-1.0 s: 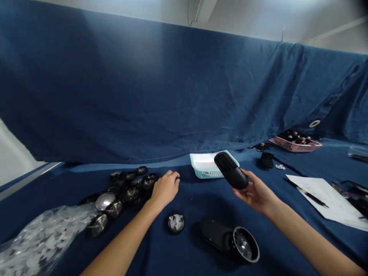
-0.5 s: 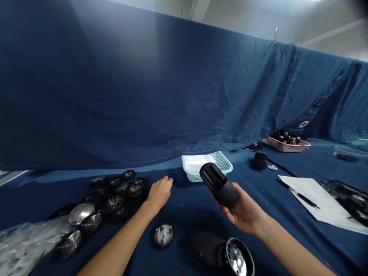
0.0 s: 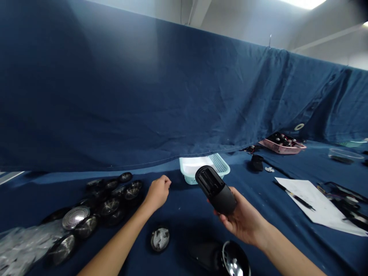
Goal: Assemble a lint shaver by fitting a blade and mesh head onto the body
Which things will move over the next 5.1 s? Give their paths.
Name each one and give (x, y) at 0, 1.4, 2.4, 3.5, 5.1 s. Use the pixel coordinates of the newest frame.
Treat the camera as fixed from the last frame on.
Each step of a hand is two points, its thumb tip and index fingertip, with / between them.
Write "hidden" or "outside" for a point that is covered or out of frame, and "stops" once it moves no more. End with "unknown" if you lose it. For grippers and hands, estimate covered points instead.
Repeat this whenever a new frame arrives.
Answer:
black shaver body with open battery compartment: (216, 190) (208, 201) (222, 204) (246, 234) (254, 221)
left hand: (170, 182)/(172, 185) (197, 195)/(200, 179) (210, 185)/(209, 181) (216, 195)/(223, 187) unknown
right hand: (221, 188)/(212, 204) (219, 198)/(217, 183) (231, 195)/(227, 189) (255, 210)/(252, 233) (263, 203)/(246, 220)

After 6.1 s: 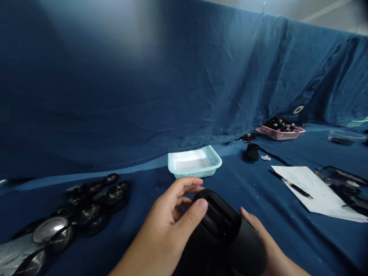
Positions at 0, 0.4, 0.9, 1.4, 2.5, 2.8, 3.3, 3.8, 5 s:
black shaver body with open battery compartment: (229, 232) (215, 196) (215, 202) (223, 213) (213, 205) (215, 199) (175, 198) (214, 177) (214, 209)
left hand: (202, 199)/(202, 184) (200, 193)/(196, 184) (214, 220)/(200, 200) (219, 229)/(204, 205) (222, 241)/(208, 205) (207, 214)/(209, 201) (176, 188)/(183, 185) (173, 186)/(173, 171) (190, 188)/(202, 182)
right hand: (234, 206)/(238, 259) (240, 187)/(229, 204) (232, 193)/(223, 194) (247, 214)/(230, 174) (233, 187)/(223, 161) (224, 170)/(217, 180) (161, 221)/(161, 186) (232, 157)/(227, 164) (233, 187)/(219, 191)

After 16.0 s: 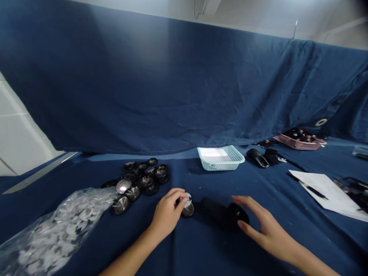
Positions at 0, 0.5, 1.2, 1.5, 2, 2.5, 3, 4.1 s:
black shaver body with round open head: (225, 214) (232, 225) (233, 223) (246, 218) (236, 229) (228, 214) (230, 216) (230, 219)
small white and metal rotary blade: (186, 202) (187, 198) (188, 202) (189, 202) (193, 198) (216, 198) (217, 206) (214, 202)
left hand: (185, 199)/(189, 200) (186, 200)/(189, 195) (189, 204)/(192, 198) (189, 204)/(192, 198) (195, 201)/(200, 190) (221, 195)/(223, 194) (224, 204)/(224, 205) (229, 208)/(225, 191)
right hand: (238, 224)/(231, 200) (239, 196)/(234, 180) (229, 235)/(221, 200) (235, 205)/(231, 190) (224, 221)/(224, 198) (220, 220)/(219, 196) (221, 217)/(219, 197) (224, 217)/(223, 196)

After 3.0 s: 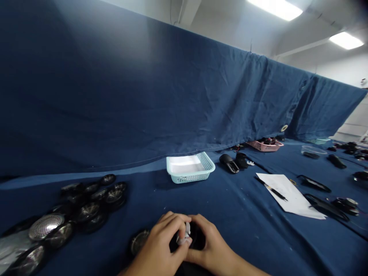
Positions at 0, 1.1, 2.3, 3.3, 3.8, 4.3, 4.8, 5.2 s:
black shaver body with round open head: (194, 251) (194, 256) (194, 263) (196, 268) (196, 269) (197, 267) (195, 270) (194, 271)
small white and metal rotary blade: (185, 234) (179, 231) (185, 238) (183, 243) (183, 244) (187, 244) (188, 249) (186, 252)
left hand: (184, 240)/(183, 244) (185, 253)/(187, 221) (182, 257)/(197, 227) (179, 264)/(193, 239) (180, 267)/(193, 239) (182, 260)/(194, 253) (179, 252)/(194, 255) (174, 254)/(193, 253)
right hand: (181, 259)/(182, 227) (186, 256)/(188, 224) (186, 255)/(189, 225) (189, 268)/(187, 236) (188, 269)/(187, 236) (187, 267)/(187, 233) (188, 273)/(187, 235) (187, 275)/(184, 239)

